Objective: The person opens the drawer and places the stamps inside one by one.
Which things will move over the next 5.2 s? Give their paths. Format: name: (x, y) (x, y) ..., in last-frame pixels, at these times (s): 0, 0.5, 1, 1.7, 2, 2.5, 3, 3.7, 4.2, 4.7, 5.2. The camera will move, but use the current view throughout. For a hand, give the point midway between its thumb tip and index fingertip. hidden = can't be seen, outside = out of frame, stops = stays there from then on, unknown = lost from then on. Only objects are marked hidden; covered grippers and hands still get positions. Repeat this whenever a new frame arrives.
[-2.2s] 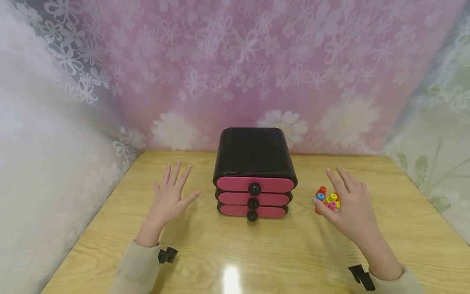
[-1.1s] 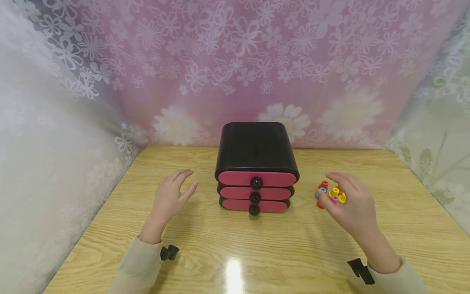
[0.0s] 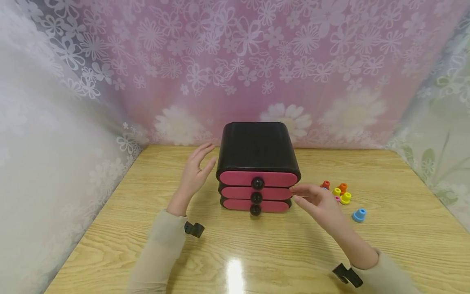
pink drawer with black knob: (258, 179) (258, 179) (258, 179) (258, 179) (258, 180) (259, 178) (259, 182) (259, 197) (259, 208) (261, 221) (261, 223)
left hand: (221, 152) (230, 146) (233, 146) (237, 150) stops
right hand: (296, 193) (281, 194) (269, 191) (262, 188) (262, 186) (262, 183) (261, 189) (262, 207) (263, 219) (264, 234) (263, 236)

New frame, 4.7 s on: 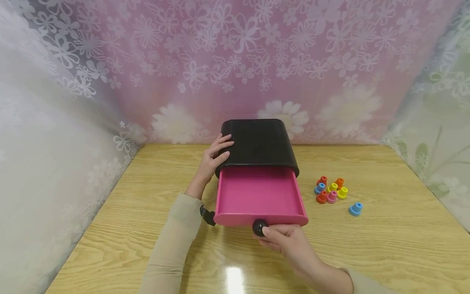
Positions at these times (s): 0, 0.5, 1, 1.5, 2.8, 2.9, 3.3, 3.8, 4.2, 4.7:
right hand: (263, 229) (263, 232) (264, 235) (265, 235) (304, 221) (310, 214) (336, 197) (359, 190) (358, 195) (359, 203)

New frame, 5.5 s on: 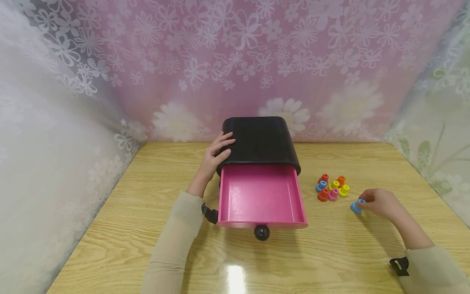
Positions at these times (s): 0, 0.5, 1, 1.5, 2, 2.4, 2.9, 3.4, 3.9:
blue stamp: (358, 207) (357, 193) (347, 183) (324, 187) (293, 188) (270, 192) (255, 196) (248, 200) (248, 204)
right hand: (361, 203) (361, 191) (355, 180) (331, 185) (300, 188) (276, 192) (260, 196) (251, 199) (251, 203)

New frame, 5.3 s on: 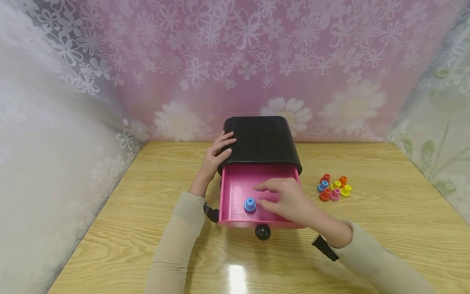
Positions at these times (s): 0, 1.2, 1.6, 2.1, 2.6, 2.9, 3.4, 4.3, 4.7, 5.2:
right hand: (261, 197) (319, 181) (337, 178) (346, 176) (347, 179) (346, 183) (353, 183) (352, 188) stops

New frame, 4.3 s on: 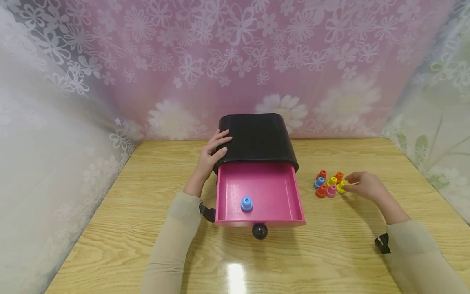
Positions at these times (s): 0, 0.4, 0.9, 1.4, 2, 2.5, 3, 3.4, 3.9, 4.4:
yellow stamp: (342, 186) (342, 187) (342, 187) (343, 186) (346, 182) (344, 181) (345, 178) (345, 174) (340, 173) (325, 178)
right hand: (347, 184) (346, 184) (346, 185) (348, 184) (350, 181) (350, 178) (351, 173) (354, 171) (346, 171) (330, 176)

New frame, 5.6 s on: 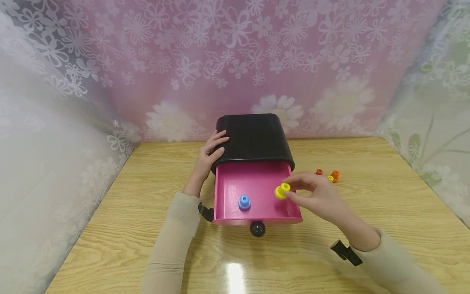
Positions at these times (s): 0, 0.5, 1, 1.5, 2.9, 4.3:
yellow stamp: (283, 191) (274, 194) (271, 200) stops
right hand: (288, 190) (279, 194) (275, 200) (275, 200) (275, 201) (273, 245)

